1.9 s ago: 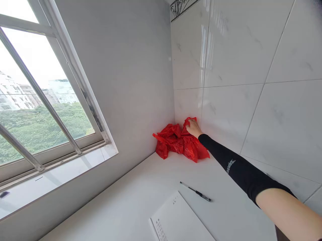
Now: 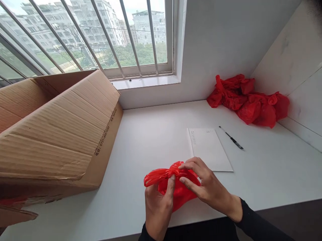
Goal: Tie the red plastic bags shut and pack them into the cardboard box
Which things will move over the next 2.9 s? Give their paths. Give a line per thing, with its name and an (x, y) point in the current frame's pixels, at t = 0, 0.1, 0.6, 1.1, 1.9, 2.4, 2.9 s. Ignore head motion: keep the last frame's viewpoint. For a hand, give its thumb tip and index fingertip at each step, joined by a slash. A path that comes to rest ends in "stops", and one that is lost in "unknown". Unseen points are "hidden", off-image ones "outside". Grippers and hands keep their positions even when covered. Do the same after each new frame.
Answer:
red plastic bag: (177, 187) (177, 187) (176, 185) (184, 187) (178, 178) (182, 178) (187, 176)
left hand: (174, 175)/(173, 170) (173, 175)/(172, 171) (154, 173)/(152, 175) (173, 178)/(176, 174) (158, 171)/(151, 159) (156, 169)/(156, 170) (163, 173)/(163, 168)
right hand: (184, 177)/(179, 169) (185, 178)/(178, 168) (190, 174)/(187, 175) (192, 173)/(185, 169) (200, 158)/(198, 160) (210, 160)/(216, 168) (227, 178)/(244, 169)

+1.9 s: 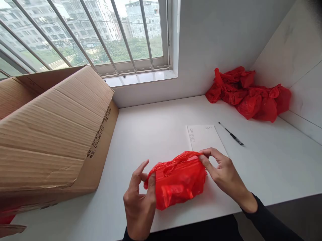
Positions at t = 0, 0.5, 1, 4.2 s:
red plastic bag: (177, 181) (181, 181) (186, 180) (175, 199)
left hand: (156, 174)/(148, 161) (153, 172)/(153, 174) (160, 178)/(160, 172) unknown
right hand: (199, 158)/(197, 160) (210, 161)/(216, 169) (229, 182)/(248, 174) (199, 198)/(184, 190)

